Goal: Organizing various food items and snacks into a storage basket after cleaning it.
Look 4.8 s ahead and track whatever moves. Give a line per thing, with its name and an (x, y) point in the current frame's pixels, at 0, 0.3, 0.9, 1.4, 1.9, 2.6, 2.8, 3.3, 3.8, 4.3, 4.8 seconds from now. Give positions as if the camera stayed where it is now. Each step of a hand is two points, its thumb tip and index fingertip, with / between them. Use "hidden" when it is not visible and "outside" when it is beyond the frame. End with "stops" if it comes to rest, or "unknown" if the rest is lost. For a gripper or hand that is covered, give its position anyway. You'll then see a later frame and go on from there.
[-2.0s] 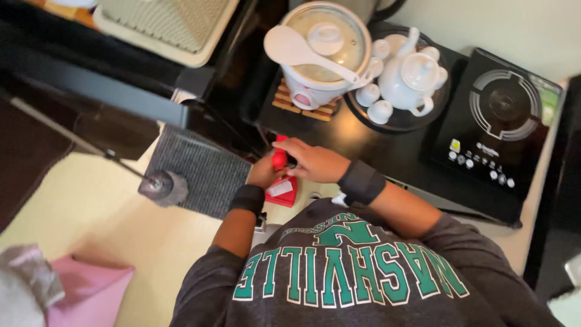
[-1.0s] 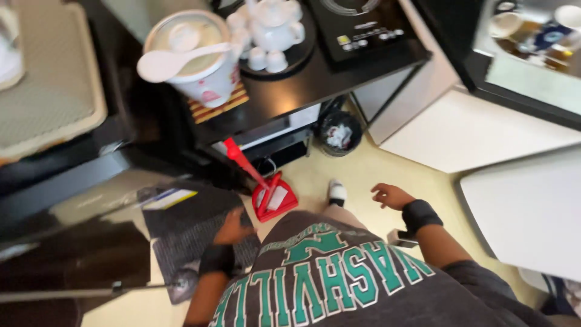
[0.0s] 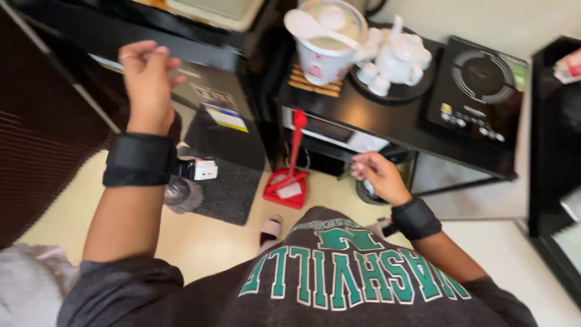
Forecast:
beige plastic basket with lid underneath: (213, 9) (213, 9) outside outside outside outside outside (489, 147) (509, 191) (530, 194) (531, 180)
left hand: (163, 50)/(151, 44) outside outside outside outside outside outside (457, 147)/(450, 148) (491, 183)/(485, 181) (499, 185)/(491, 184) (494, 169)/(481, 155)
right hand: (361, 165)/(356, 159) (262, 93)/(263, 74) outside outside/(251, 10) outside/(240, 2) outside (342, 43)/(345, 38) (456, 204)/(460, 202) (465, 225)/(468, 227) (494, 254)/(501, 237) (575, 235)/outside

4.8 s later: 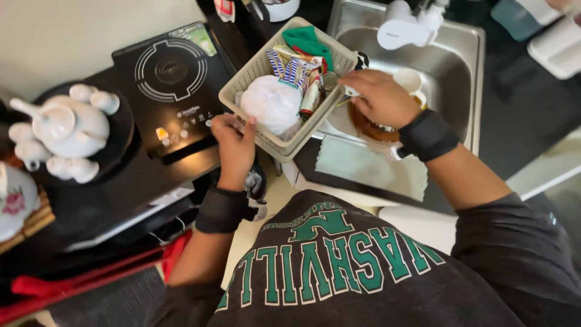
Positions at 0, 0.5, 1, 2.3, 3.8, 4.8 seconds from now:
green cloth: (309, 43) (309, 43) (309, 43) (411, 39) (513, 102) (542, 109)
left hand: (252, 119)/(234, 118) (260, 139)/(246, 121) (263, 136)/(250, 113) (265, 139)/(252, 114) (267, 134)/(257, 110) (268, 135)/(256, 109)
right hand: (354, 101)/(341, 82) (339, 109)/(321, 99) (336, 102)/(331, 66) (461, 85)/(474, 75) (503, 114)/(499, 116) (328, 85)/(332, 59)

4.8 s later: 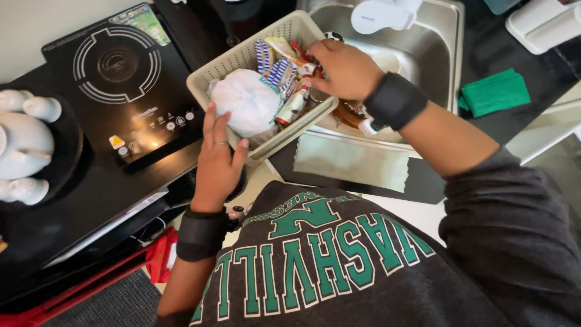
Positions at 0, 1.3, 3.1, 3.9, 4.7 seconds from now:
beige plastic basket with lid underneath: (265, 87) (273, 85) (261, 68) (263, 75) (264, 72)
yellow-orange and red food pouches: (292, 53) (432, 67) hidden (512, 63) (500, 65)
left hand: (244, 142)/(228, 113) (245, 143)/(230, 115) (228, 133)/(215, 103) (232, 139)/(218, 109) (234, 136)/(220, 105)
right hand: (308, 82)/(312, 52) (469, 70)/(468, 64) unknown

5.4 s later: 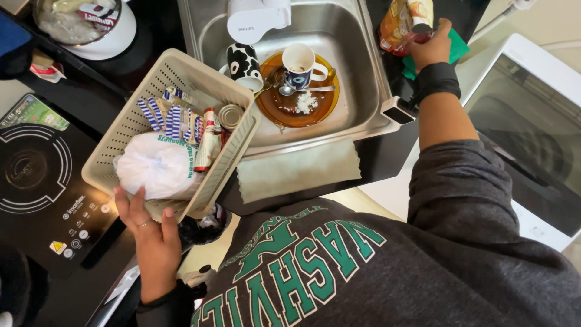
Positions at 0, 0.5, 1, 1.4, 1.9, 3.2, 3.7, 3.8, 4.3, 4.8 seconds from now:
beige plastic basket with lid underneath: (171, 134) (170, 135) (172, 137) (176, 139) (173, 153) stops
bunch of blue-striped cracker packs: (166, 118) (166, 118) (166, 118) (166, 118) (169, 129) (198, 130) (200, 131) (201, 132) (196, 125) (205, 124)
right hand: (408, 41)/(441, 18) (409, 71)/(460, 42) (421, 61)/(457, 26) (333, 71)/(337, 33) (215, 135)/(183, 128) (216, 123)/(195, 129) (210, 127)/(196, 129) (209, 130)/(195, 132) (205, 119)/(195, 121) (208, 120)/(207, 119)

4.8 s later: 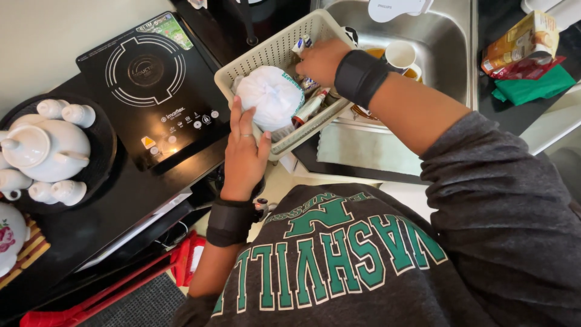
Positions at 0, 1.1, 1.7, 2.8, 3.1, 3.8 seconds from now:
bunch of blue-striped cracker packs: (309, 74) (395, 71) (400, 157) (412, 169) (411, 167) (403, 162)
red and white sachet: (310, 106) (310, 106) (324, 96) (304, 93) (298, 94) (309, 89)
left hand: (266, 134)/(253, 107) (271, 135)/(256, 107) (332, 114)/(325, 89) (311, 114)/(297, 117) (300, 110)/(286, 114) (310, 88)/(300, 83)
right hand: (311, 73)/(308, 72) (412, 93)/(414, 67) (407, 175)/(410, 153) (404, 184)/(407, 164) (402, 183)/(406, 162) (400, 181)/(404, 161)

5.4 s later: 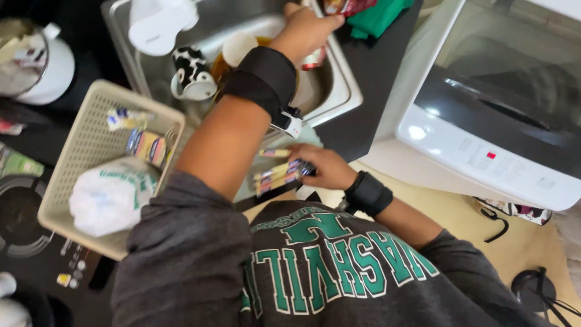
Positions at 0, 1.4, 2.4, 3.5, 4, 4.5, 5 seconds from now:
bunch of blue-striped cracker packs: (280, 173) (283, 176) (279, 179) (264, 184) (268, 183) stops
red and white sachet: (313, 55) outside hidden hidden hidden hidden hidden
single blue-striped cracker pack: (147, 146) (147, 146) (147, 146) (159, 152) (158, 149) (128, 162) (226, 167)
left hand: (341, 15)/(321, 19) outside (273, 200)/(259, 164) (174, 173)/(168, 164) (176, 171)/(173, 171) (152, 206)/(139, 178) (249, 228)/(230, 178)
right hand: (301, 178)/(291, 160) (307, 183)/(293, 163) (303, 185)/(285, 168) (292, 182)/(265, 166) (294, 182)/(270, 164) (297, 182)/(272, 164) (289, 186)/(266, 169)

